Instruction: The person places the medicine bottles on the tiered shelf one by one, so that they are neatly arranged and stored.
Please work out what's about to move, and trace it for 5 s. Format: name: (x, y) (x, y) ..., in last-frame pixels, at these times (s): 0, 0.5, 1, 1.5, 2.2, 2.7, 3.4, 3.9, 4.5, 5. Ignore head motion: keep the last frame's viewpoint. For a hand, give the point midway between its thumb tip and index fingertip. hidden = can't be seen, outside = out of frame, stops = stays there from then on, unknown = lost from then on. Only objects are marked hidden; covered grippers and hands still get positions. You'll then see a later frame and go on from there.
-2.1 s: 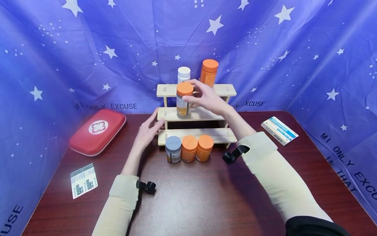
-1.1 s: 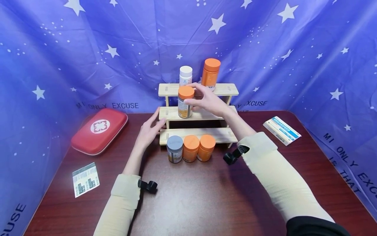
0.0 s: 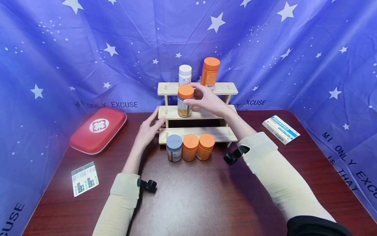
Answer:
right hand: (186, 94) (194, 95) (210, 101) (216, 110) (218, 124) (215, 131) (210, 141) stops

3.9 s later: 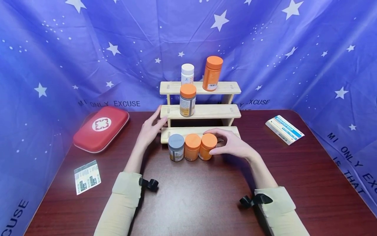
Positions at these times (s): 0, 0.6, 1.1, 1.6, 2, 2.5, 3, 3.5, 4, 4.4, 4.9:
orange medicine bottle: (207, 147) (208, 147) (209, 146) (215, 143) (222, 136) (224, 122) (224, 106) (221, 99) (217, 97) (214, 100) (213, 100)
right hand: (210, 144) (210, 144) (212, 142) (218, 139) (224, 132) (228, 116) (228, 99) (224, 90) (221, 89) (217, 91) (216, 92)

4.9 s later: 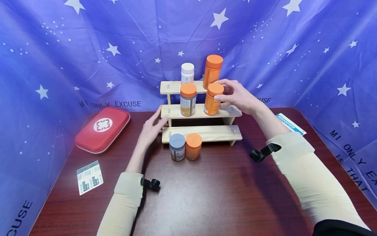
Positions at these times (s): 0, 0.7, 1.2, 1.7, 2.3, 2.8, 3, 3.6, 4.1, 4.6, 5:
right hand: (217, 91) (216, 91) (216, 91) (223, 98) (227, 108) (219, 116) (215, 121) (201, 133) (196, 140) (194, 144) (194, 145)

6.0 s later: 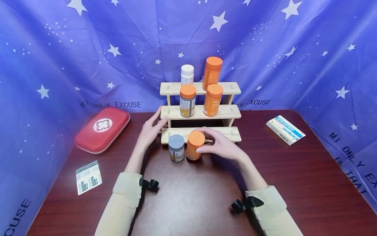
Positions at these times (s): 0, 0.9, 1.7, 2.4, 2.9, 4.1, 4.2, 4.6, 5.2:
short orange medicine bottle: (195, 146) (191, 126) (188, 126) stops
right hand: (196, 142) (193, 121) (190, 121) (188, 122) (188, 122) (190, 124) (191, 124) (196, 128) (199, 138)

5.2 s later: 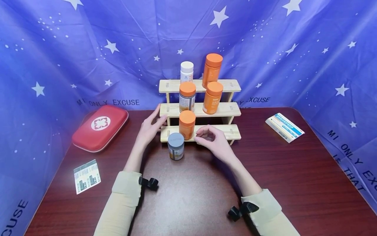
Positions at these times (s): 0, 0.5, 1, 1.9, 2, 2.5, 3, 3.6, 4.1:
grey-capped medicine bottle: (176, 146) (176, 146) (176, 146) (176, 146) (176, 146) (176, 146) (175, 147) (176, 150) (188, 149)
right hand: (199, 137) (190, 142) (184, 147) (177, 145) (177, 145) (177, 144) (176, 145) (178, 146) (191, 145)

